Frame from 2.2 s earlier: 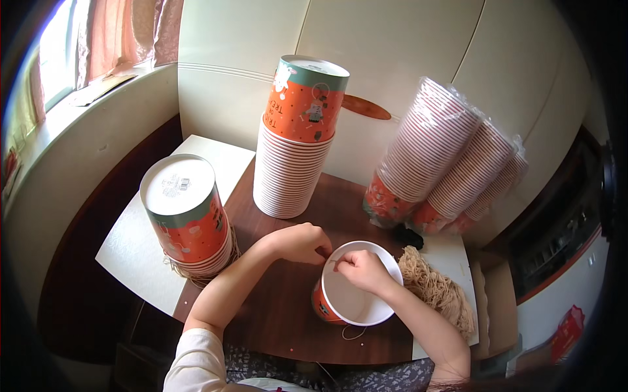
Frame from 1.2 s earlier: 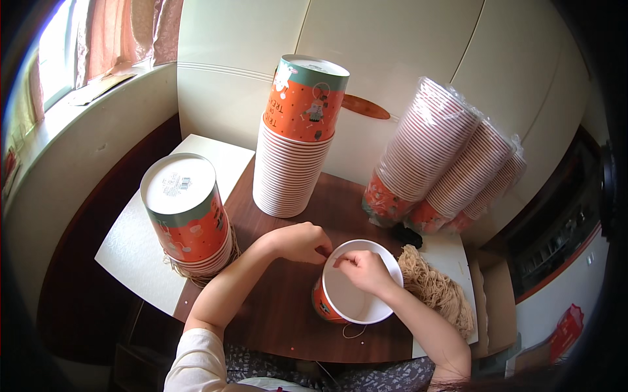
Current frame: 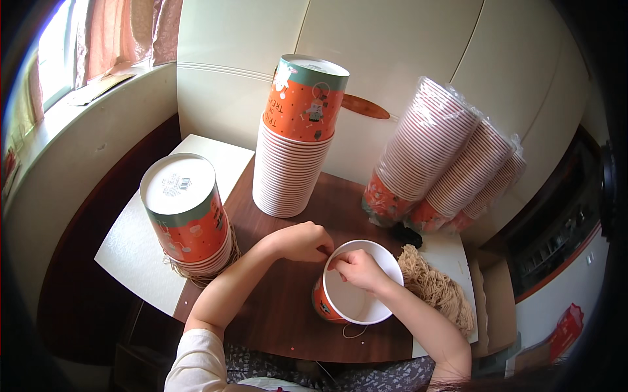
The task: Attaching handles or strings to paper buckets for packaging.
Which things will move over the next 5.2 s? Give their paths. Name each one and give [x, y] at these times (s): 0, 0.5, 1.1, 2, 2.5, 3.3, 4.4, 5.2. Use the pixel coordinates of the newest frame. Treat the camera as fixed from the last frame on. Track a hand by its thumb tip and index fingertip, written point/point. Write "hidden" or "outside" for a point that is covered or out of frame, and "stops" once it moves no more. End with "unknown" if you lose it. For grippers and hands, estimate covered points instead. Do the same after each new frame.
orange paper bucket with white interior: [355, 286] [355, 286] [355, 286] [355, 286] [355, 286] [355, 286] [373, 297] [365, 297]
piece of beige twine: [351, 333] [351, 333] [344, 262] [356, 288] [358, 275] [345, 278] [362, 278] [344, 270]
left hand: [323, 260]/[330, 255] [320, 255]/[324, 250] [340, 240]/[339, 242] [349, 290]/[348, 291] [350, 290]/[343, 290] [362, 264]/[362, 268] [353, 285]/[350, 285] [344, 269]/[343, 276]
right hand: [331, 261]/[326, 267] [333, 274]/[331, 266] [345, 268]/[346, 259] [362, 267]/[355, 267] [367, 264]/[367, 266] [358, 253]/[368, 259] [374, 270]/[374, 269] [352, 270]/[356, 264]

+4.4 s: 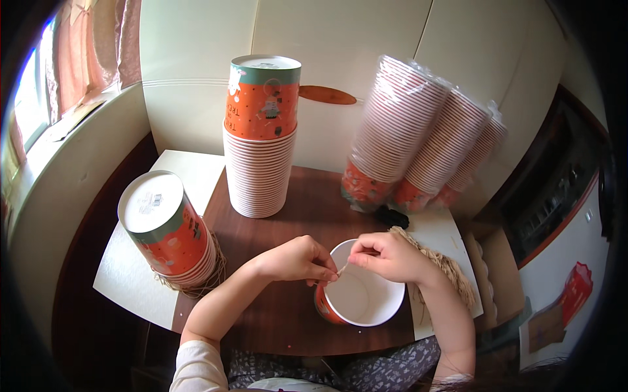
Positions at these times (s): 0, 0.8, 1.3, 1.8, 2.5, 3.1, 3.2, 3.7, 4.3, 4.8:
piece of beige twine: [342, 269] [324, 262] [318, 270] [308, 279] [306, 280] [311, 282] [309, 279] stops
left hand: [335, 277]/[333, 277] [324, 262]/[325, 269] [313, 266]/[317, 271] [304, 275]/[301, 275] [296, 263]/[300, 262] [310, 293]/[304, 284] [308, 288]/[304, 280] [307, 280]/[309, 275] [303, 279]/[310, 275] [301, 283]/[300, 270]
right hand: [352, 259]/[353, 259] [331, 262]/[334, 255] [322, 274]/[326, 272] [308, 307]/[313, 302] [311, 283]/[307, 272] [311, 280]/[314, 268] [311, 280]/[314, 269] [313, 277]/[318, 268] [315, 279]/[315, 275] [320, 275]/[319, 272]

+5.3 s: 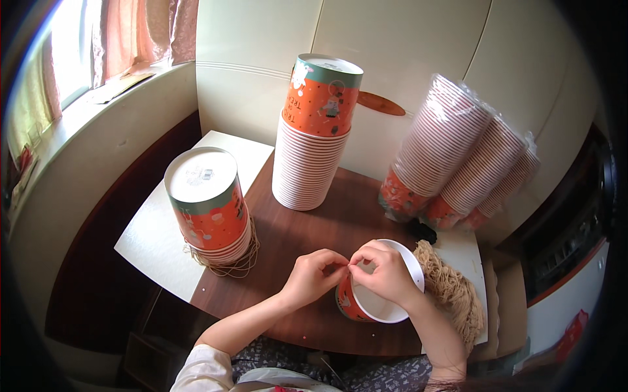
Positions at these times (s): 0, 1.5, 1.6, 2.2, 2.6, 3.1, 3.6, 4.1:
piece of beige twine: [349, 266] [363, 281] [363, 281] [365, 280] [365, 281] [363, 282] [363, 282] [386, 256]
left hand: [344, 269]/[344, 262] [349, 270]/[350, 272] [349, 270]/[350, 272] [347, 273]/[347, 272] [348, 276]/[347, 273] [346, 270]/[342, 266] [344, 269]/[341, 264] [340, 275]/[337, 249]
right hand: [355, 267]/[355, 263] [365, 255]/[366, 256] [365, 255]/[366, 255] [366, 249]/[366, 251] [369, 253]/[370, 253] [372, 257]/[370, 258] [369, 255]/[370, 254] [430, 245]/[428, 237]

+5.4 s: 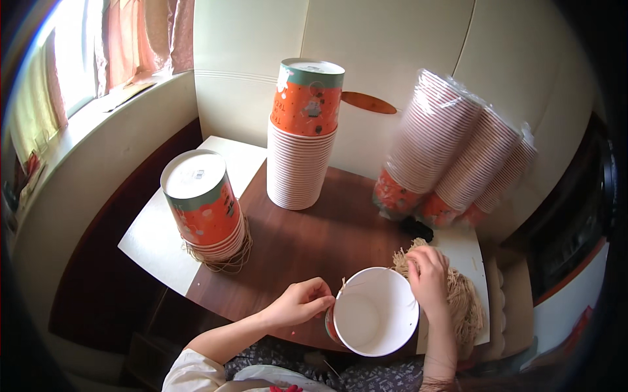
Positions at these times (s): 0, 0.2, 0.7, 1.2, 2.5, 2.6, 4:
piece of beige twine: [343, 285] [342, 287] [343, 287] [344, 289] [340, 288] [340, 288] [337, 301]
left hand: [332, 298]/[329, 299] [331, 296]/[334, 289] [343, 298]/[341, 292] [341, 302]/[338, 296] [339, 299]/[336, 295] stops
right hand: [408, 264]/[409, 258] [362, 289]/[360, 283] [354, 296]/[350, 289] [352, 300]/[353, 295] [345, 298]/[346, 288] [346, 298]/[346, 290] [344, 303]/[344, 296]

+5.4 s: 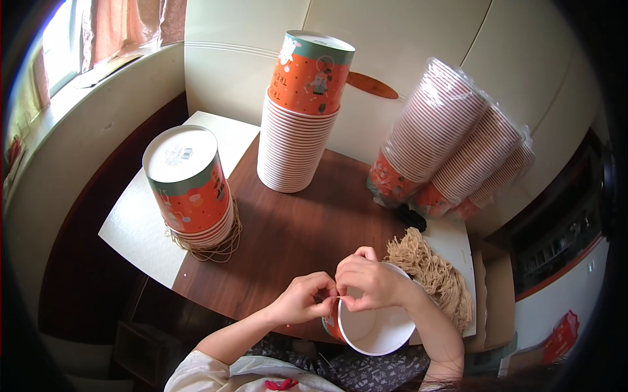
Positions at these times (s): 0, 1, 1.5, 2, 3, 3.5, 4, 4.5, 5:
orange paper bucket with white interior: [371, 311] [373, 309] [373, 302] [370, 297] [367, 304] [359, 313] stops
piece of beige twine: [339, 297] [343, 278] [343, 274] [344, 275] [340, 288] [337, 291] [335, 295] [335, 289] [332, 286]
left hand: [332, 300]/[332, 295] [325, 314]/[340, 308] [337, 294]/[341, 286] [328, 290]/[335, 283] [339, 287]/[330, 288] [332, 289]/[323, 290] [316, 261]/[318, 261] [308, 288]/[319, 284] [304, 279]/[333, 276]
right hand: [346, 298]/[345, 293] [355, 279]/[354, 277] [350, 287]/[350, 285] [352, 289]/[353, 286] [354, 289]/[353, 287] [355, 293]/[355, 290] [354, 298]/[355, 295] [355, 290]/[356, 288] [351, 289]/[352, 285]

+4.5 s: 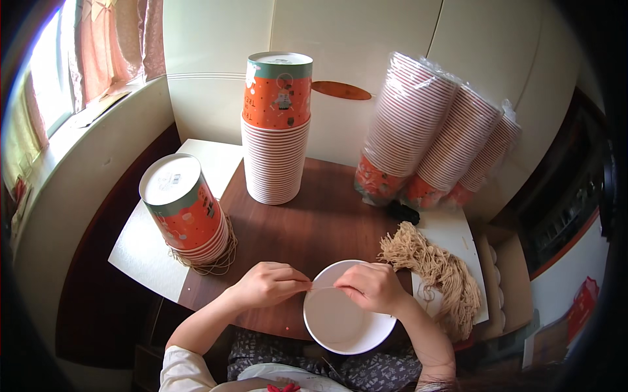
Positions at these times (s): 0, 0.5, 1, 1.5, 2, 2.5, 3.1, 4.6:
orange paper bucket with white interior: [350, 307] [348, 307] [349, 305] [366, 305] [370, 287] [342, 265] [340, 259] [352, 310]
piece of beige twine: [323, 288] [318, 285] [311, 282] [355, 272] [363, 256] [396, 270] hidden hidden
left hand: [299, 290]/[308, 285] [293, 282]/[319, 276] [301, 281]/[305, 279] [287, 275]/[286, 272] [321, 311]/[322, 302] [348, 291]/[350, 265] [388, 281]/[388, 285] [308, 283]/[314, 255]
right hand: [343, 288]/[343, 285] [337, 286]/[336, 283] [329, 283]/[325, 279] [389, 268]/[392, 267] [397, 250]/[401, 248] [419, 260]/[422, 255] [350, 311]/[347, 306] [381, 272]/[377, 270]

